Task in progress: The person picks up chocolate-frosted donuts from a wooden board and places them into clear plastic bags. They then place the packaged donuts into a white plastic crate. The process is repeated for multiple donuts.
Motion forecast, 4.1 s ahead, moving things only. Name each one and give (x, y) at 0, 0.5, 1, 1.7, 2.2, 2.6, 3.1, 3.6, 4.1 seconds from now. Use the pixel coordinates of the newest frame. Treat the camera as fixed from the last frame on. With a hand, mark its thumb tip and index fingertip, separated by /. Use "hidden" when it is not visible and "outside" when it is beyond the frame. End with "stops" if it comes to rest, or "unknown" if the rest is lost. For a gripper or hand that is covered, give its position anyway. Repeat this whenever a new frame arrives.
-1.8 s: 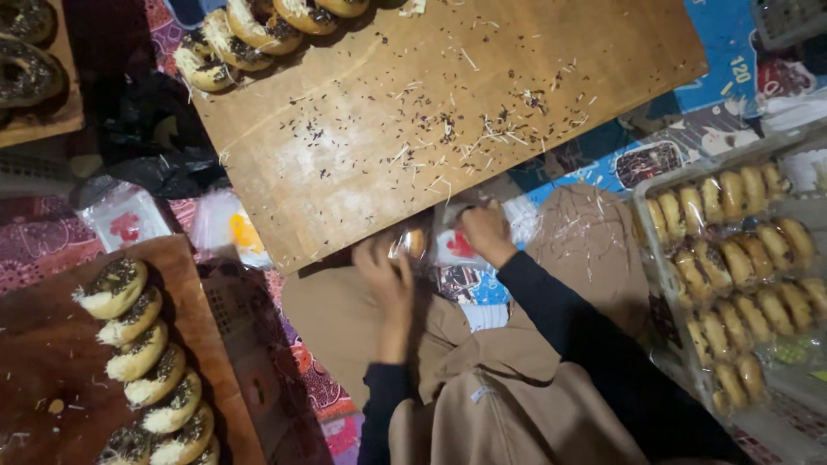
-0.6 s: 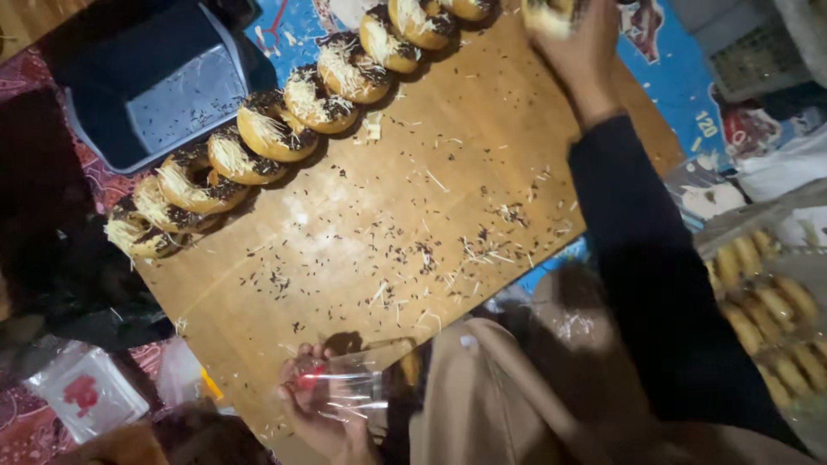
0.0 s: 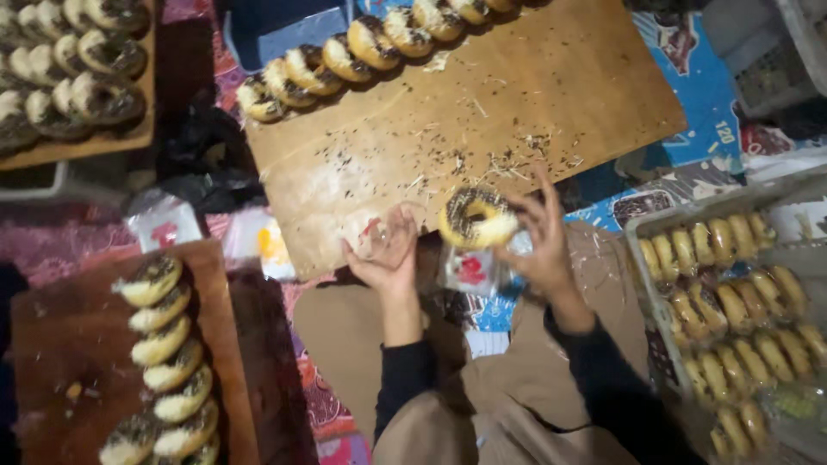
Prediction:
chocolate and cheese donut: (477, 218) (426, 273) (456, 306) (419, 372) (351, 319) (397, 286) (414, 282) (777, 391) hidden
bunch of bagged donuts: (411, 265) (411, 265) (411, 265) (411, 265) (411, 265) (411, 265) (422, 270) (823, 380) (799, 388)
clear plastic bag with red logo: (384, 235) (436, 279) (456, 306) (422, 369) (354, 318) (397, 286) (414, 282) (777, 391) hidden
left hand: (342, 239)/(371, 220) (389, 279)/(396, 221) (446, 287)/(448, 276) (406, 387)/(407, 378) (327, 344)/(327, 344) (375, 297)/(364, 299) (436, 271)/(403, 253) (652, 374)/(648, 286) (459, 298)/(462, 280)
right hand: (492, 255)/(541, 177) (459, 288)/(506, 218) (478, 323)/(447, 284) (507, 295)/(488, 273) (382, 319)/(389, 325) (410, 295)/(423, 277) (419, 274)/(441, 259) (760, 398)/(797, 368) (783, 377)/outside

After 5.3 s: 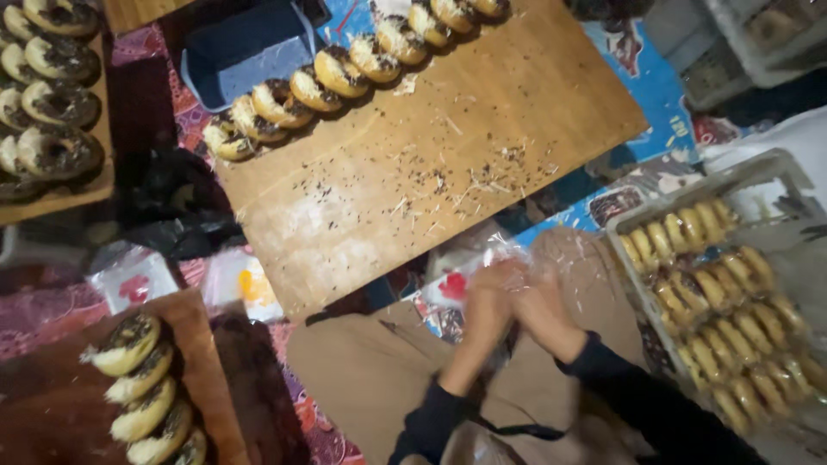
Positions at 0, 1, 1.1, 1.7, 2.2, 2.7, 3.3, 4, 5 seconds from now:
chocolate and cheese donut: (490, 5) outside outside (506, 21) (509, 36) (527, 128) (545, 98) (588, 175) (447, 290)
chocolate and cheese donut: (455, 12) outside outside (475, 32) (477, 55) (491, 132) stops
chocolate and cheese donut: (430, 23) (430, 23) (430, 23) (440, 29) (444, 53) (461, 140) stops
chocolate and cheese donut: (402, 40) (402, 40) (402, 40) (404, 34) (410, 56) (423, 142) stops
chocolate and cheese donut: (375, 57) (375, 57) (375, 57) (385, 67) (380, 77) (387, 167) stops
clear plastic bag with red logo: (498, 258) (258, 59) (287, 48) (334, 53) (369, 56) (377, 152) (421, 207) (469, 266) (455, 293)
left hand: (513, 292)/(519, 265) (287, 34)/outside (307, 31)/outside (356, 43)/(368, 38) (387, 50)/(406, 23) (409, 147)/(421, 108) (409, 344)/(388, 296) (434, 251)/(450, 241) (444, 307)/(446, 254)
right hand: (504, 284)/(495, 272) outside outside (453, 23)/outside (453, 32)/(452, 21) (466, 116)/(462, 108) (526, 110)/(575, 54) (569, 204)/(658, 151) (503, 311)/(507, 266)

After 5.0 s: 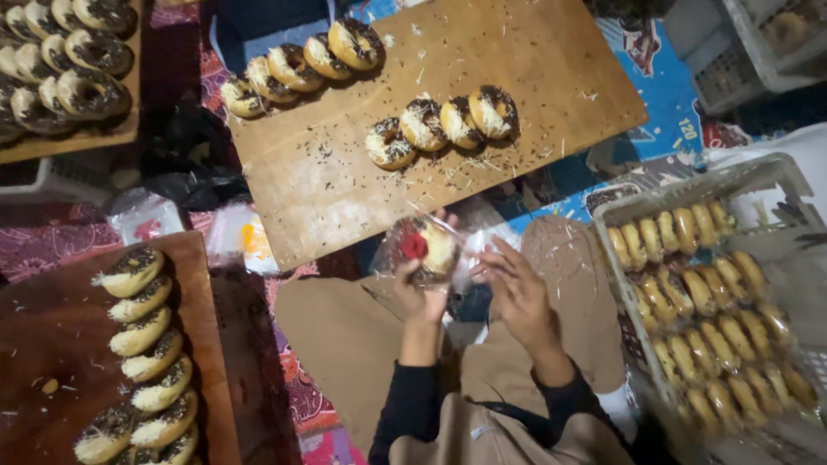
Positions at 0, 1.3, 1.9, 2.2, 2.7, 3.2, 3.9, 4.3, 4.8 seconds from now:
chocolate and cheese donut: (425, 249) (364, 283) (522, 285) (645, 234) stops
chocolate and cheese donut: (492, 112) (492, 112) (492, 112) (492, 112) (492, 112) (492, 112) (508, 89) (492, 166) (448, 239)
clear plastic bag with red logo: (429, 249) (364, 286) (517, 285) (645, 234) stops
clear plastic bag with red logo: hidden hidden hidden hidden (443, 246) (481, 240) (359, 243) (375, 205) (407, 238)
left hand: (421, 266)/(429, 219) (320, 266)/(323, 267) (465, 294)/(456, 274) (466, 298)/(463, 289) (407, 295)/(409, 291) (483, 251)/(468, 231) (318, 240)/(335, 220) (326, 219)/(357, 189) (368, 251)/(378, 196)
right hand: (475, 271)/(484, 231) (388, 272)/(387, 262) (550, 311)/(537, 299) (677, 225)/(699, 216) (445, 229)/(449, 233) (474, 242)/(480, 196) (487, 115)/(556, 72) (477, 191)/(559, 114) (433, 272)/(481, 202)

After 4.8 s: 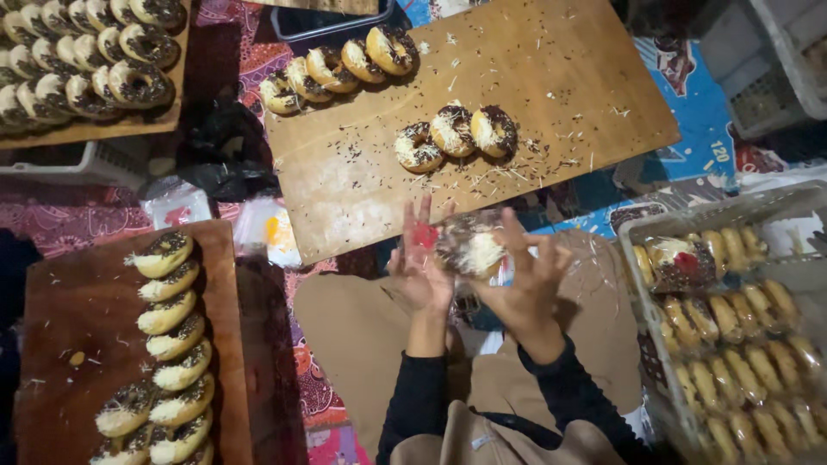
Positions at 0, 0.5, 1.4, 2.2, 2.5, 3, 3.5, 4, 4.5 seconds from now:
chocolate and cheese donut: (470, 247) (435, 256) (447, 286) (331, 295) (337, 322) (348, 344) (366, 299) (383, 258) (383, 258)
clear plastic bag with red logo: (432, 242) (438, 259) (448, 288) (336, 295) (337, 321) (350, 343) (367, 299) (383, 258) (383, 258)
clear plastic bag with red logo: hidden hidden hidden hidden hidden hidden (456, 260) (477, 255) (488, 251)
left hand: (393, 251)/(406, 199) (439, 274)/(436, 219) (450, 311)/(441, 302) (321, 326)/(321, 329) (321, 350)/(324, 354) (331, 365)/(334, 373) (402, 262)/(395, 254) (473, 271)/(451, 254) (482, 243)/(481, 246)
right hand: (454, 277)/(508, 211) (473, 265)/(492, 201) (457, 322)/(459, 305) (402, 281)/(406, 289) (369, 338)/(370, 322) (381, 325)/(392, 328) (471, 253)/(475, 252) (483, 241)/(489, 237) (495, 270)/(485, 260)

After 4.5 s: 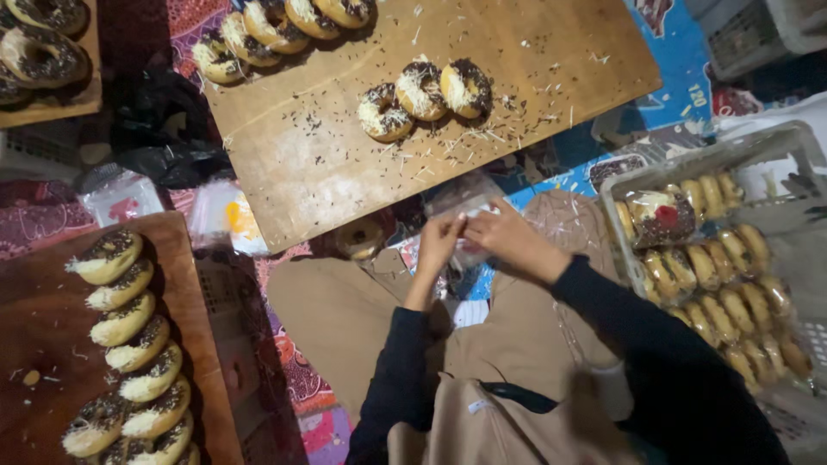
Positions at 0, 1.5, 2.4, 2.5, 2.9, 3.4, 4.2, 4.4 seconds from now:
chocolate and cheese donut: (465, 89) (484, 153) (411, 244) (436, 245) (476, 285) (399, 330) (359, 286) (369, 255)
clear plastic bag with red logo: (468, 226) (371, 193) (408, 246) (432, 247) (473, 283) (403, 324) (362, 286) (369, 255)
left hand: (461, 218)/(460, 220) (319, 198)/(347, 166) (418, 264)/(420, 198) (407, 265)/(395, 220) (448, 293)/(445, 289) (384, 334)/(382, 326) (328, 290)/(327, 298) (352, 245)/(346, 242)
right hand: (476, 246)/(465, 236) (470, 179)/(553, 91) (452, 251)/(501, 175) (452, 248)/(475, 183) (497, 271)/(469, 239) (459, 271)/(447, 239) (416, 283)/(414, 279) (466, 223)/(469, 217)

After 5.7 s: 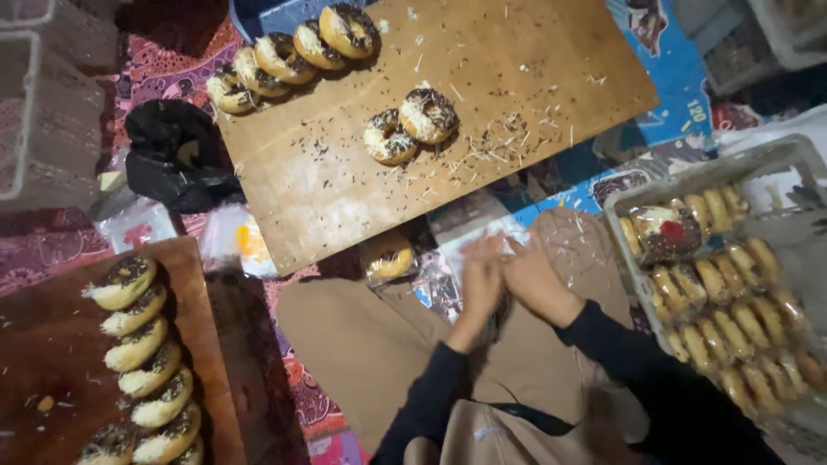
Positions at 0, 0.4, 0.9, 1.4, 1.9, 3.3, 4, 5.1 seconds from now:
chocolate and cheese donut: (428, 115) (428, 115) (464, 112) (464, 140) (436, 248) (430, 247) (463, 271) (365, 318)
clear plastic bag with red logo: (488, 248) (375, 227) (317, 257) (363, 212) (397, 241) (425, 250) (466, 276) (366, 317)
left hand: (504, 252)/(511, 244) (341, 217)/(349, 212) (282, 251)/(292, 243) (314, 225)/(349, 198) (351, 246)/(366, 206) (419, 260)/(423, 231) (452, 301)/(449, 293) (346, 339)/(340, 341)
right hand: (521, 230)/(501, 217) (410, 221)/(427, 167) (470, 139)/(509, 63) (448, 174)/(516, 89) (434, 271)/(467, 185) (445, 250)/(458, 200) (465, 293)/(466, 281) (405, 324)/(413, 320)

